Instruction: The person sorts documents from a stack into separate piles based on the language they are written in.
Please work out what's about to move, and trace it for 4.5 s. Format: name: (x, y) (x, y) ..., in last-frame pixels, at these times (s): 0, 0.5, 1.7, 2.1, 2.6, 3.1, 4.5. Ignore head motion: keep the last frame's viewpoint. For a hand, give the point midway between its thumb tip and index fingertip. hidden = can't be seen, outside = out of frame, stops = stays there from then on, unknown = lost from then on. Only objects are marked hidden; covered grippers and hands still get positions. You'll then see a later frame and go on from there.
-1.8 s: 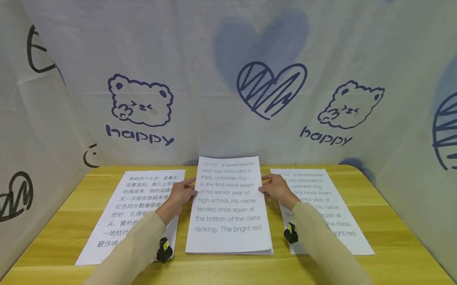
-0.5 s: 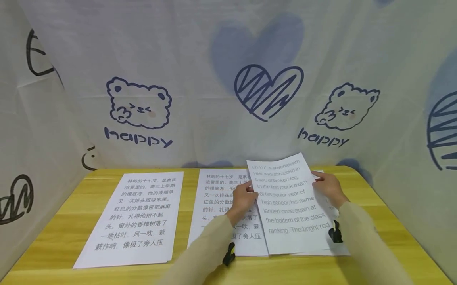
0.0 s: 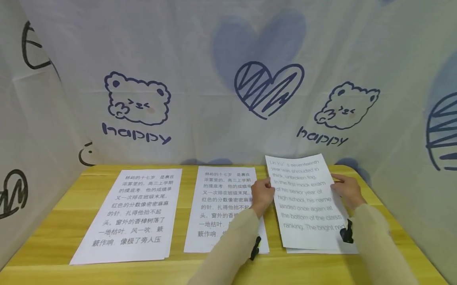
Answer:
left hand: (267, 181) (271, 193) (272, 185) (268, 179) (235, 175) (206, 179) (197, 187)
right hand: (326, 179) (328, 186) (324, 181) (306, 176) (285, 176) (261, 182) (254, 187)

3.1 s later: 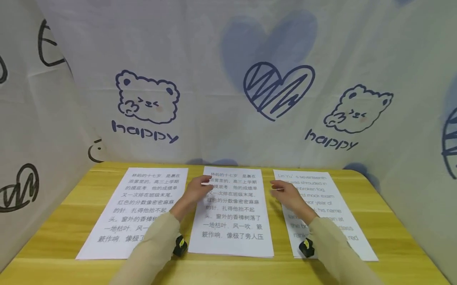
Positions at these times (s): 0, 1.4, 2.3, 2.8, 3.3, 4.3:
left hand: (212, 180) (202, 187) (205, 186) (207, 182) (205, 180) (191, 185)
right hand: (267, 184) (259, 189) (256, 189) (257, 186) (260, 181) (255, 186)

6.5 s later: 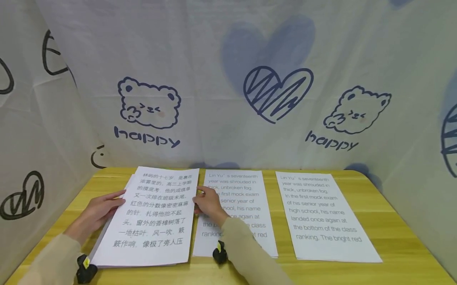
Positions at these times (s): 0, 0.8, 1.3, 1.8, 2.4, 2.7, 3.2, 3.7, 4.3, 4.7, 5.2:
white sheet with Chinese text: (158, 211) (149, 215) stops
left hand: (130, 192) (119, 196) (119, 195) (114, 191) (155, 194) (173, 195) (199, 190) (203, 189) stops
right hand: (196, 190) (186, 193) (186, 192) (189, 188) (215, 187) (234, 186) (258, 187) (266, 191) (264, 192) stops

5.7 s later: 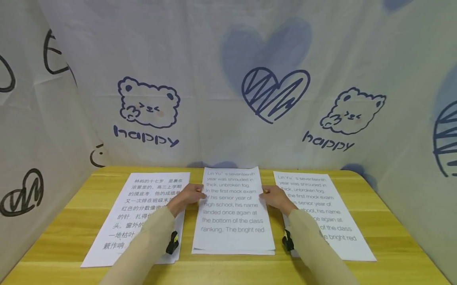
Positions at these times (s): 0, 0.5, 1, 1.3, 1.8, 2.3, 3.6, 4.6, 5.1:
white sheet with English text: (233, 206) (232, 204) (226, 199) (226, 197) (234, 199) (251, 202) (303, 205) (314, 211) (313, 211)
left hand: (204, 189) (200, 183) (193, 178) (193, 176) (200, 179) (215, 182) (263, 189) (275, 193) (280, 194)
right hand: (257, 188) (258, 185) (256, 179) (256, 177) (262, 178) (276, 180) (327, 189) (338, 194) (334, 195)

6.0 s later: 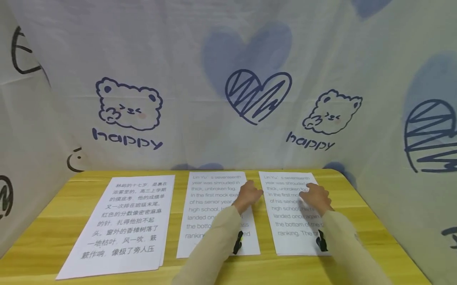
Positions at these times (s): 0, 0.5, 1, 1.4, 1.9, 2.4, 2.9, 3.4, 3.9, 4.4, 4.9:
left hand: (254, 184) (236, 184) (213, 183) (198, 187) (192, 194) (191, 192) (195, 194) (193, 190) (192, 194) (186, 198) (187, 195)
right hand: (300, 188) (276, 185) (252, 184) (247, 187) (247, 190) (247, 196) (245, 194) (243, 194) stops

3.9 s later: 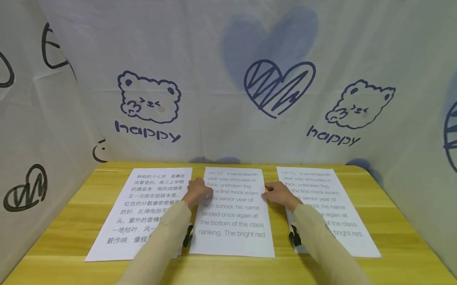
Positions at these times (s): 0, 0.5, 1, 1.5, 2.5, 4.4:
white sheet with English text: (233, 207) (233, 207) (233, 208) (239, 205) (242, 204) hidden
right hand: (260, 187) (260, 186) (260, 186) (262, 182) (270, 177) unknown

